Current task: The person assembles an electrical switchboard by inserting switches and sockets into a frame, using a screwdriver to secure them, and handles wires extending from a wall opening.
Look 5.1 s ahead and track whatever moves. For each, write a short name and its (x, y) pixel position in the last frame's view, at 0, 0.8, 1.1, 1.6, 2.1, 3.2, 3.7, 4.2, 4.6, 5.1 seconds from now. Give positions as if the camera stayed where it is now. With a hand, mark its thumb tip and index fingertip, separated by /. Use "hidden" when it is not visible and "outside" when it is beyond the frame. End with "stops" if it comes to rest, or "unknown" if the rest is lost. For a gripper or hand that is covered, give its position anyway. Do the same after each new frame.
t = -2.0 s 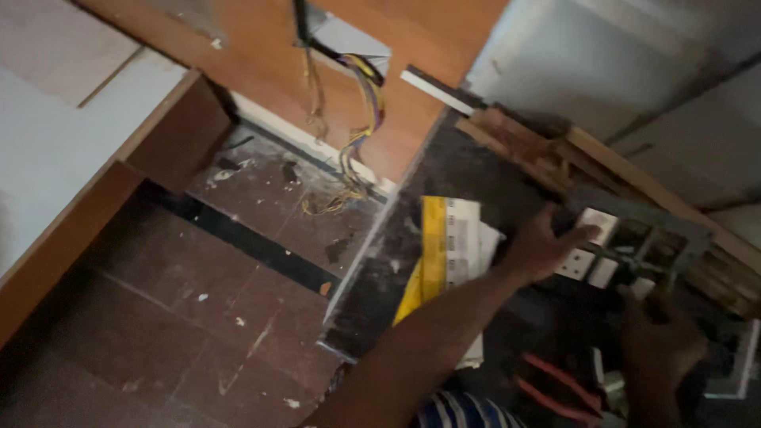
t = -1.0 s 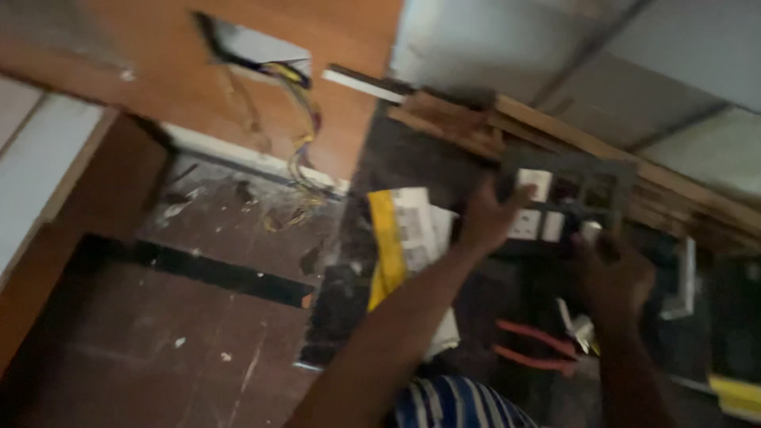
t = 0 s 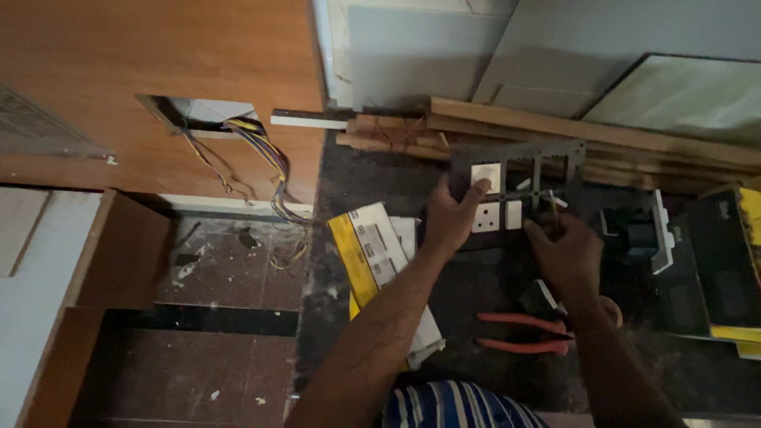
dark switchboard frame with white sockets: (518, 194) (507, 173) (503, 181) (479, 182) (503, 186) stops
yellow screwdriver: (554, 210) (572, 220) (578, 221) (533, 174) (324, 164) (318, 175) (316, 185) (275, 226) (312, 231) (316, 230)
bundle of multicolored wires: (281, 178) (281, 178) (281, 178) (281, 178) (281, 178) (279, 168) (253, 187) (275, 241) (241, 246) (230, 242)
left hand: (485, 183)/(475, 180) (462, 170)/(459, 171) (460, 170)/(450, 184) (338, 138)/(328, 142) (232, 191)/(232, 192) (279, 156)/(290, 167) (265, 223)/(271, 239) (234, 355)/(235, 356) (169, 339)/(172, 348) (148, 318)/(142, 317)
right hand: (528, 226)/(544, 224) (534, 231)/(560, 219) (554, 234)/(564, 221) (506, 192)/(519, 188) (310, 184)/(318, 168) (293, 156)/(301, 170) (296, 167)/(305, 182) (246, 198)/(254, 212) (289, 198)/(297, 208) (300, 197)/(304, 209)

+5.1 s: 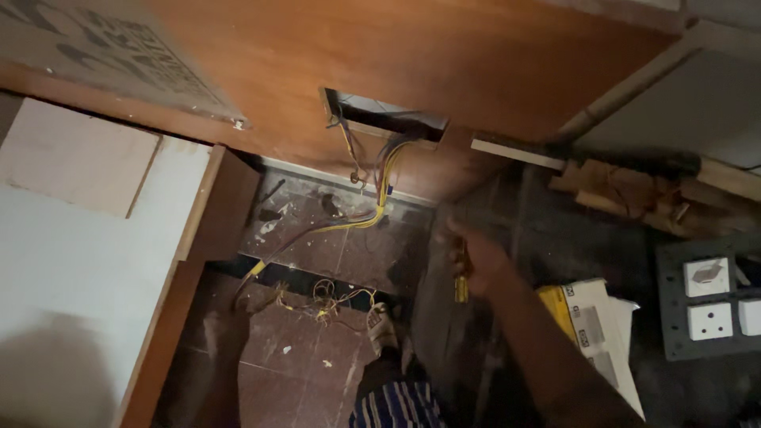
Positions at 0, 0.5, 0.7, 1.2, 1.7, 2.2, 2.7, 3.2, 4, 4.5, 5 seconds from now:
yellow screwdriver: (460, 263) (464, 264) (462, 264) (460, 264) (458, 263) (460, 260) (451, 249) (448, 252) (446, 253) (451, 247) (473, 253)
bundle of multicolored wires: (327, 228) (340, 202) (357, 194) (386, 169) (386, 168) (383, 165) (395, 184) (383, 187) (371, 198) (376, 200) (380, 200)
left hand: (244, 298)/(235, 295) (294, 259)/(285, 253) (367, 219)/(367, 217) (449, 167)/(453, 160) (464, 146)/(455, 134) (464, 167)/(449, 145) (411, 165)/(415, 131) (384, 130)/(379, 119) (371, 222)/(369, 219) (379, 219)/(369, 203) (418, 201)/(420, 204)
right hand: (449, 221)/(445, 233) (448, 223)/(446, 231) (449, 225)/(444, 231) (443, 236)/(437, 244) (437, 239)/(432, 246) (439, 244)/(435, 249) (434, 243)/(430, 248) (430, 250)/(427, 254) (425, 249)/(424, 254) (430, 243)/(427, 248) (482, 202)/(457, 207)

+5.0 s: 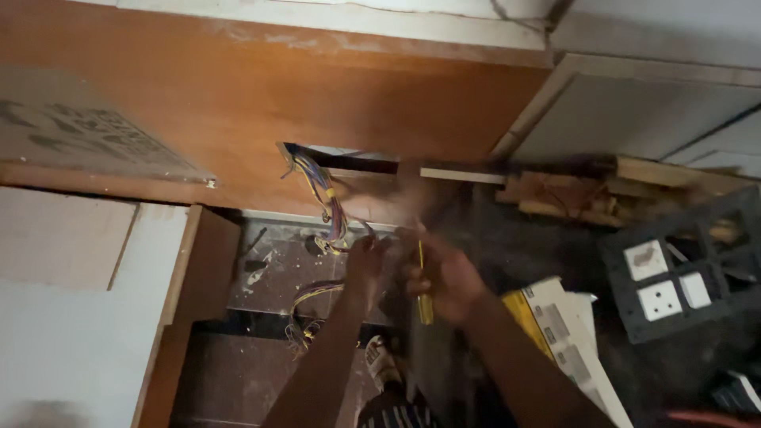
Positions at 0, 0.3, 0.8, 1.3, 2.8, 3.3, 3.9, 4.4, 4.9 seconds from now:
dark switchboard frame with white sockets: (690, 264) (690, 264) (690, 264) (706, 274) (660, 284) (662, 287) (675, 289) (684, 290) (678, 286)
yellow screwdriver: (423, 276) (502, 290) (747, 362) outside (744, 377) outside outside outside outside
white switch module: hidden outside outside outside outside outside outside outside (751, 309)
left hand: (384, 235)/(389, 238) (447, 221)/(448, 224) (684, 273)/(657, 251) (726, 288)/(703, 254) (675, 287)/(622, 248) (679, 288)/(633, 253) (694, 289)/(654, 264) (705, 290)/(663, 258) (695, 289)/(640, 255)
right hand: (423, 229)/(404, 236) (509, 242)/(474, 249) outside/(722, 305) outside (729, 407)/(730, 383) outside outside outside outside

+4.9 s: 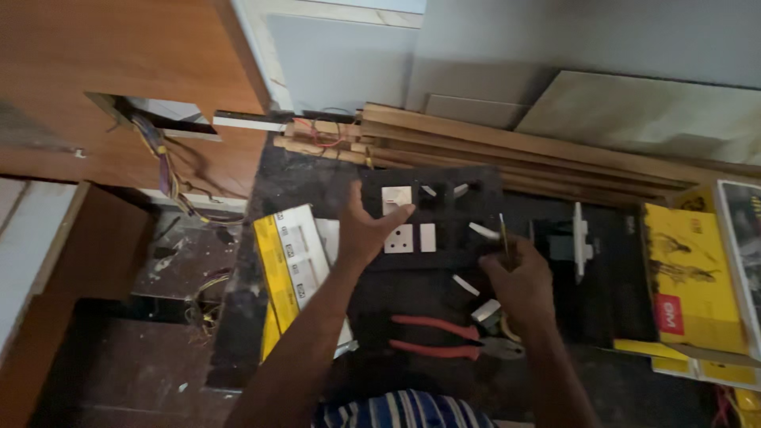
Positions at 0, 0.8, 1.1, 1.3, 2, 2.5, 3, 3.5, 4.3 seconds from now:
dark switchboard frame with white sockets: (430, 218) (427, 210) (419, 195) (420, 202) (425, 209) stops
yellow screwdriver: (507, 256) (536, 224) (528, 256) (520, 265) (514, 246) (463, 231) (464, 230) (467, 221) (465, 208)
white switch module: (483, 232) (467, 228) (467, 228) (467, 228) (488, 219) (445, 235) (441, 229) stops
left hand: (409, 209)/(378, 187) (392, 206)/(369, 191) (373, 199)/(363, 187) (374, 206)/(361, 186) (394, 204)/(383, 188) (397, 206)/(388, 195) (399, 206)/(389, 198) (401, 210)/(386, 200) (401, 206)/(384, 190)
right hand: (485, 258)/(498, 238) (510, 229)/(516, 228) (512, 237)/(510, 241) (477, 242)/(484, 240) (498, 234)/(495, 237) (439, 246)/(457, 239) (432, 241)/(454, 233) (441, 232)/(455, 227) (435, 219)/(449, 223)

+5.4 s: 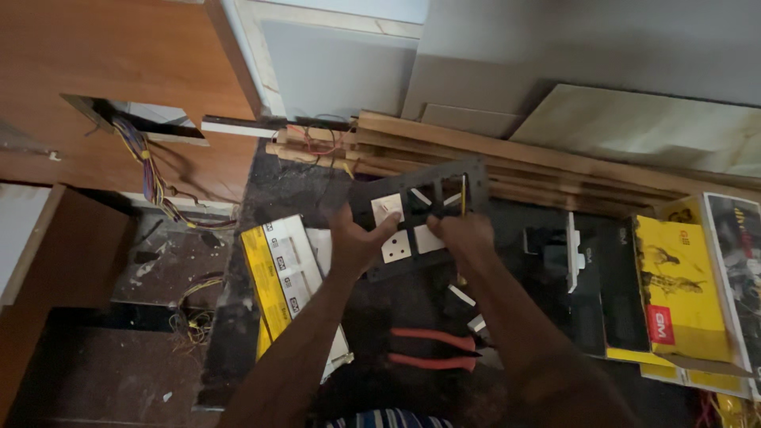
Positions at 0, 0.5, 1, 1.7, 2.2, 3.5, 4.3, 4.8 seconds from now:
dark switchboard frame with white sockets: (421, 216) (432, 214) (446, 210) (427, 206) (431, 202) (417, 207) (414, 206) (406, 202)
yellow screwdriver: (463, 220) (467, 232) (471, 226) (530, 234) (480, 249) (492, 218) (475, 221) hidden
white switch module: (435, 237) (443, 235) (449, 233) (446, 221) (451, 216) (434, 218) (431, 216) (425, 214)
left hand: (395, 216)/(381, 204) (403, 222)/(395, 217) (427, 222)/(415, 172) (397, 219)/(384, 199) (406, 222)/(394, 200) (429, 230)/(387, 204) (420, 219)/(405, 206) (414, 212)/(408, 206)
right hand: (427, 219)/(435, 232) (430, 230)/(434, 232) (440, 227)/(456, 230) (469, 227)/(501, 227) (460, 221)/(458, 234) (440, 221)/(452, 214) (441, 220)/(460, 220) (427, 221)/(445, 209)

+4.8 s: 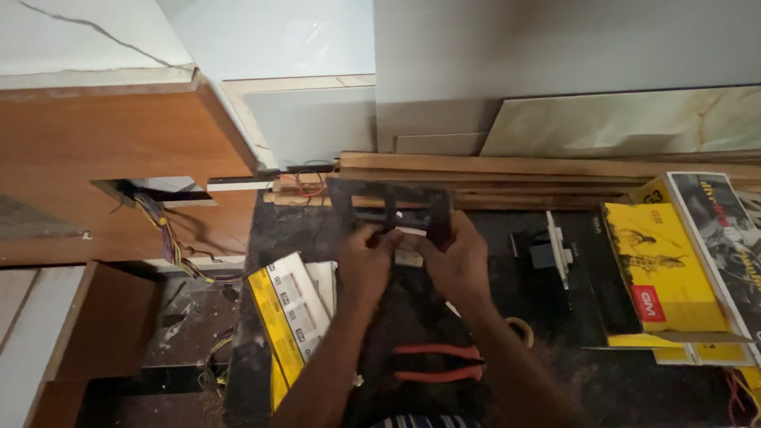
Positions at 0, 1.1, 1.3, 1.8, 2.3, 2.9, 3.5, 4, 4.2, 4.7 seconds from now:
dark switchboard frame with white sockets: (391, 224) (424, 221) (426, 211) (439, 198) (456, 215) (428, 218) (432, 217) (436, 213) (430, 222) (436, 221)
yellow screwdriver: hidden (450, 210) (452, 206) (450, 195) (487, 206) (482, 254) (473, 235) (481, 250) (479, 253) (476, 246)
white switch module: (410, 232) hidden hidden hidden (453, 240) (439, 239) (443, 240) (447, 234) (442, 243) (443, 241)
left hand: (400, 231)/(395, 226) (439, 264)/(425, 233) (441, 239)/(422, 228) (443, 213)/(430, 205) (441, 226)/(447, 210) (399, 239)/(397, 238) (401, 240)/(399, 237) (404, 241)/(402, 233) (411, 251)/(399, 238) (420, 240)/(405, 226)
right hand: (411, 237)/(427, 224) (425, 229)/(435, 212) (432, 217)/(442, 210) (440, 205)/(451, 206) (454, 223)/(465, 213) (443, 247)/(447, 236) (438, 252)/(448, 243) (444, 228)/(447, 229) (444, 235)/(446, 232) (444, 229)/(444, 238)

